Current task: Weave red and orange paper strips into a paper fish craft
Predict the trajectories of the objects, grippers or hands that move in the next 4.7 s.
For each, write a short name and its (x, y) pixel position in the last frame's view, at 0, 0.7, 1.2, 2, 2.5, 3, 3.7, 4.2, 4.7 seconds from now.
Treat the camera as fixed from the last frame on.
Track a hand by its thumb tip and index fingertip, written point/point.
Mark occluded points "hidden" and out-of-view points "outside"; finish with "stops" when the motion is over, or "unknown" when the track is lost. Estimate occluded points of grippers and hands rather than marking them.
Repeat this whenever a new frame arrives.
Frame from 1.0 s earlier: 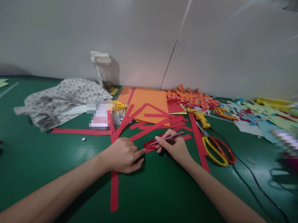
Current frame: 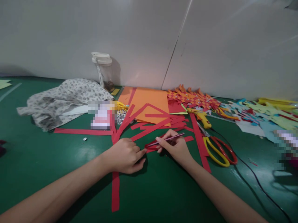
dark pink pen: (166, 140) (166, 139) (166, 139) (168, 138) (183, 132) (172, 133) (200, 130) (177, 136) (175, 138)
red paper strip: (156, 149) (156, 149) (156, 149) (156, 149) (156, 149) (156, 149) (166, 143) (155, 143) (153, 150)
red paper strip: (150, 145) (150, 144) (150, 144) (158, 137) (159, 135) (159, 135) (169, 122) hidden hidden
left hand: (144, 159)/(145, 153) (145, 158)/(145, 153) (145, 159)/(146, 154) (144, 159)/(145, 154) (144, 151)/(138, 152) (147, 151)/(147, 146) (144, 144)/(144, 146) (143, 140)/(141, 136) (141, 137)/(138, 135)
right hand: (156, 138)/(163, 141) (157, 137)/(164, 141) (157, 137)/(164, 141) (159, 136)/(166, 141) (171, 128)/(176, 132) (163, 136)/(169, 138) (182, 124)/(192, 134) (164, 136)/(173, 143) (162, 140)/(168, 143)

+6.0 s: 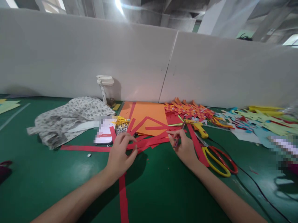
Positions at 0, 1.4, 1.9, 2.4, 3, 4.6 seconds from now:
dark pink pen: (179, 135) (208, 78) (200, 136) (196, 147) (183, 144) (184, 139)
orange paper sheet: (149, 118) (176, 53) (161, 130) (160, 143) (153, 148) (148, 146)
left hand: (134, 145)/(136, 142) (141, 155)/(147, 149) (147, 157)/(148, 141) (150, 185)/(154, 170) (123, 134)/(138, 134) (138, 149)/(145, 145)
right hand: (169, 135)/(173, 138) (193, 77)/(202, 78) (183, 130)/(195, 136) (184, 139)/(194, 143) (173, 139)/(180, 143) (179, 134)/(184, 137)

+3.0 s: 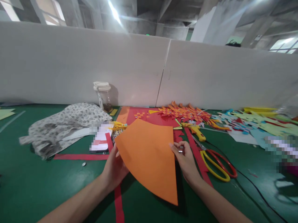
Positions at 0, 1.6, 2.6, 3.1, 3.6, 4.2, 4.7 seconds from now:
dark pink pen: (181, 149) (182, 145) (174, 150) (189, 148) (185, 152) (181, 156) hidden
orange paper sheet: (150, 155) (145, 153) hidden (141, 128) (157, 148) (147, 155) (144, 160)
left hand: (119, 141)/(136, 140) (135, 157)/(142, 152) unknown
right hand: (170, 144)/(178, 148) (176, 139)/(182, 142) (174, 150)/(173, 155) (184, 141)/(181, 147) (198, 138)/(187, 133) (171, 157)/(174, 155) unknown

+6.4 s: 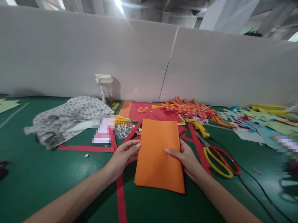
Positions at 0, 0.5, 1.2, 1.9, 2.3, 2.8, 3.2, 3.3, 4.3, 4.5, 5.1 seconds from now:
orange paper sheet: (160, 155) (160, 155) (164, 158) (163, 165) (163, 165) (163, 165) (164, 160) (165, 157) (166, 154) stops
left hand: (143, 144)/(143, 143) (144, 145)/(144, 143) (146, 152)/(145, 145) (144, 149)/(142, 144) (144, 148)/(142, 145) (145, 148)/(141, 144) (145, 149)/(145, 146) (146, 150)/(145, 147) (146, 151)/(146, 150) stops

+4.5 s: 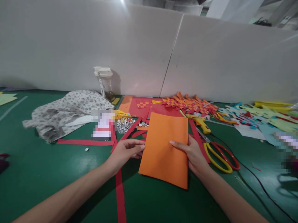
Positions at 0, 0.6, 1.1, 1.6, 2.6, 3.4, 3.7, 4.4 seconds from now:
orange paper sheet: (166, 149) (166, 149) (163, 147) (163, 146) (163, 147) (164, 146) (164, 146) (157, 135)
left hand: (146, 146)/(146, 145) (146, 146)/(146, 145) (146, 146)/(144, 146) (145, 145)/(144, 146) (145, 147)/(144, 145) (146, 146)/(144, 145) (145, 147)/(144, 145) (140, 141)/(139, 140)
right hand: (171, 140)/(174, 131) (171, 140)/(174, 131) (169, 143)/(171, 131) (168, 144)/(170, 132) (168, 145)/(170, 132) (168, 144)/(171, 132) (168, 144)/(170, 132) (175, 133)/(176, 131)

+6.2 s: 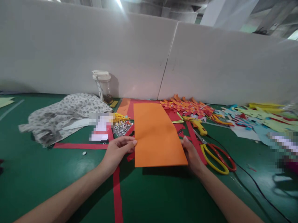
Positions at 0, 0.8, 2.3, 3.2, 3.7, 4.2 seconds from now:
orange paper sheet: (156, 135) (157, 175) (154, 178) (155, 180) (153, 180) (154, 177)
left hand: (137, 142)/(136, 141) (144, 148)/(144, 158) (143, 148)/(149, 153) (145, 152)/(151, 156) (142, 152)/(138, 158) (138, 149)/(136, 154)
right hand: (180, 137)/(174, 150) (168, 142)/(177, 154) (166, 144)/(163, 145) (164, 151)/(160, 147) (167, 142)/(167, 150) (163, 156)/(159, 147)

